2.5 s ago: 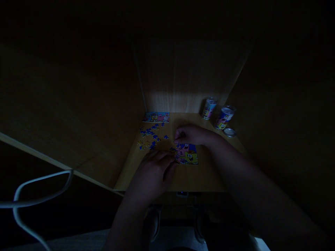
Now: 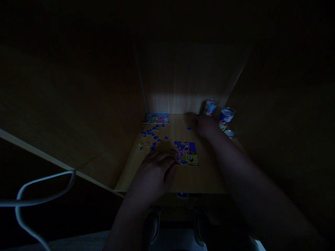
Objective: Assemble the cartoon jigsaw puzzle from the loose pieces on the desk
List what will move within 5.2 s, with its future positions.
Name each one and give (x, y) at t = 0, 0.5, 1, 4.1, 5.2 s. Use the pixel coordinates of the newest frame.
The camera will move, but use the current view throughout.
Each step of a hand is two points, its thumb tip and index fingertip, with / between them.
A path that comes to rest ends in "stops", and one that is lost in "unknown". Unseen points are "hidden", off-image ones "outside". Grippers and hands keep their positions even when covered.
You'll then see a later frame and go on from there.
left hand: (175, 167)/(178, 164) (174, 168)/(179, 164) (174, 169)/(180, 166) (191, 223)/(199, 219) (169, 164)/(160, 147)
right hand: (193, 123)/(192, 123) (188, 127)/(191, 129) (187, 130)/(185, 131) (184, 134)/(184, 135) (173, 136)/(166, 138)

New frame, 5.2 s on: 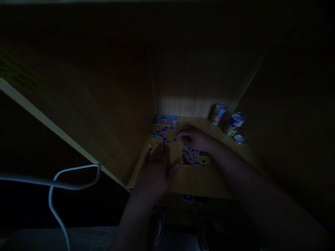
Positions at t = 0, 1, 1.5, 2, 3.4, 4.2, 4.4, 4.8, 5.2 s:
small blue jigsaw piece: (175, 140) (176, 137) (182, 131) (182, 130) hidden hidden hidden hidden hidden
small blue jigsaw piece: hidden hidden hidden (176, 144) (179, 140) (181, 136) (181, 136) (179, 136) (175, 144)
left hand: (178, 165)/(170, 148) (179, 158)/(170, 142) (182, 163)/(181, 148) (175, 155)/(179, 146) (182, 156)/(181, 147) (177, 151)/(169, 139) (177, 152)/(171, 141) (175, 151)/(178, 151) (168, 152)/(173, 149)
right hand: (182, 138)/(175, 139) (179, 139)/(176, 139) (186, 133)/(183, 134) (186, 132)/(183, 134) (181, 140)/(179, 141) (185, 135)/(181, 137) (185, 134)/(181, 136) (183, 137)/(177, 139) (184, 142)/(177, 146)

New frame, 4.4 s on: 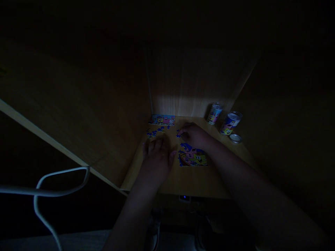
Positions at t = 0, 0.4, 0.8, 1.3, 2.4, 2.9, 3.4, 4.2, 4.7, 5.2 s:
small blue jigsaw piece: (178, 136) (175, 136) (172, 144) (171, 145) (175, 144) (182, 145) (182, 144) hidden hidden hidden
small blue jigsaw piece: hidden hidden hidden hidden hidden hidden hidden (169, 141) (170, 139) (173, 135)
left hand: (174, 152)/(167, 141) (171, 152)/(174, 151) (164, 153)/(169, 149) (162, 155)/(168, 145) (170, 154)/(175, 149) (178, 156)/(179, 147) (179, 157)/(180, 146) (173, 151)/(165, 139) (171, 150)/(160, 138) (169, 149)/(158, 138)
right hand: (182, 134)/(177, 136) (180, 137)/(173, 139) (181, 142)/(173, 146) (179, 143)/(174, 147) (178, 143)/(176, 144) (187, 145)/(184, 145) (186, 145)/(184, 145) (183, 138)/(180, 139) (173, 141)/(168, 142) (186, 127)/(182, 126)

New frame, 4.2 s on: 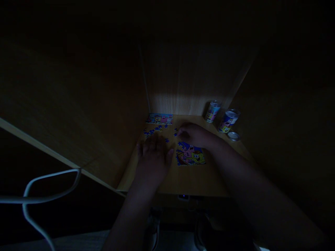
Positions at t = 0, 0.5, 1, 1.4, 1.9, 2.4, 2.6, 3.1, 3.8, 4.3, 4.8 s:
small blue jigsaw piece: (167, 140) (167, 138) (170, 134) (170, 134) hidden hidden hidden hidden hidden hidden hidden
small blue jigsaw piece: hidden hidden hidden hidden hidden hidden hidden (156, 133) (168, 139) (173, 139) (178, 138)
left hand: (171, 150)/(162, 138) (169, 149)/(157, 138) (167, 148)/(155, 137) (166, 148)/(156, 139) (159, 149)/(157, 142) (158, 150)/(156, 144) (157, 150)/(157, 144) (150, 153)/(152, 146) (159, 154)/(164, 147) (167, 157)/(180, 152) (172, 159)/(185, 155)
right hand: (180, 136)/(178, 138) (170, 140)/(165, 142) (184, 126)/(180, 124) (175, 130)/(170, 128) (157, 143)/(151, 132) (157, 144)/(151, 135) (156, 144)/(150, 136) (161, 140)/(154, 133) (168, 144)/(167, 142) (173, 140)/(171, 139) (178, 139)/(178, 137)

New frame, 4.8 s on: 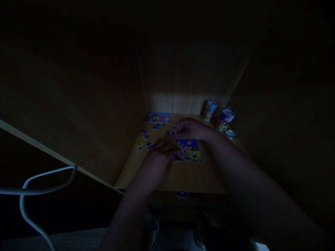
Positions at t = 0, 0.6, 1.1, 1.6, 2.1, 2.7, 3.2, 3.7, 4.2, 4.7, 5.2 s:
left hand: (169, 157)/(182, 153) (171, 155)/(180, 152) (170, 154)/(178, 151) (166, 153)/(175, 150) (169, 154)/(177, 151) (175, 156)/(182, 152) (176, 156)/(182, 153) (176, 156)/(183, 153) (175, 157)/(183, 153) (176, 157)/(183, 153) (167, 149)/(170, 148)
right hand: (175, 137)/(175, 135) (175, 140)/(175, 139) (176, 140)/(175, 140) (176, 141)/(175, 141) (175, 137)/(176, 139) (177, 141)/(176, 141) (176, 142)/(175, 141) (176, 141)/(175, 141) (176, 138)/(174, 138) (175, 132)/(170, 132) (169, 137)/(167, 139)

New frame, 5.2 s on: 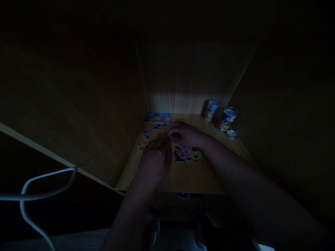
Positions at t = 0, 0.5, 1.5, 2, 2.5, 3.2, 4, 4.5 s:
left hand: (169, 149)/(171, 148) (170, 150)/(173, 148) (171, 150)/(171, 144) (173, 152)/(175, 146) (174, 154)/(175, 145) (176, 154)/(176, 143) (169, 149)/(169, 141) (167, 149)/(168, 144)
right hand: (171, 138)/(168, 139) (171, 134)/(171, 135) (171, 137)/(172, 138) (172, 140)/(173, 142) (171, 139)/(172, 140) (179, 140)/(179, 140) (178, 140)/(176, 142) (169, 137)/(165, 139)

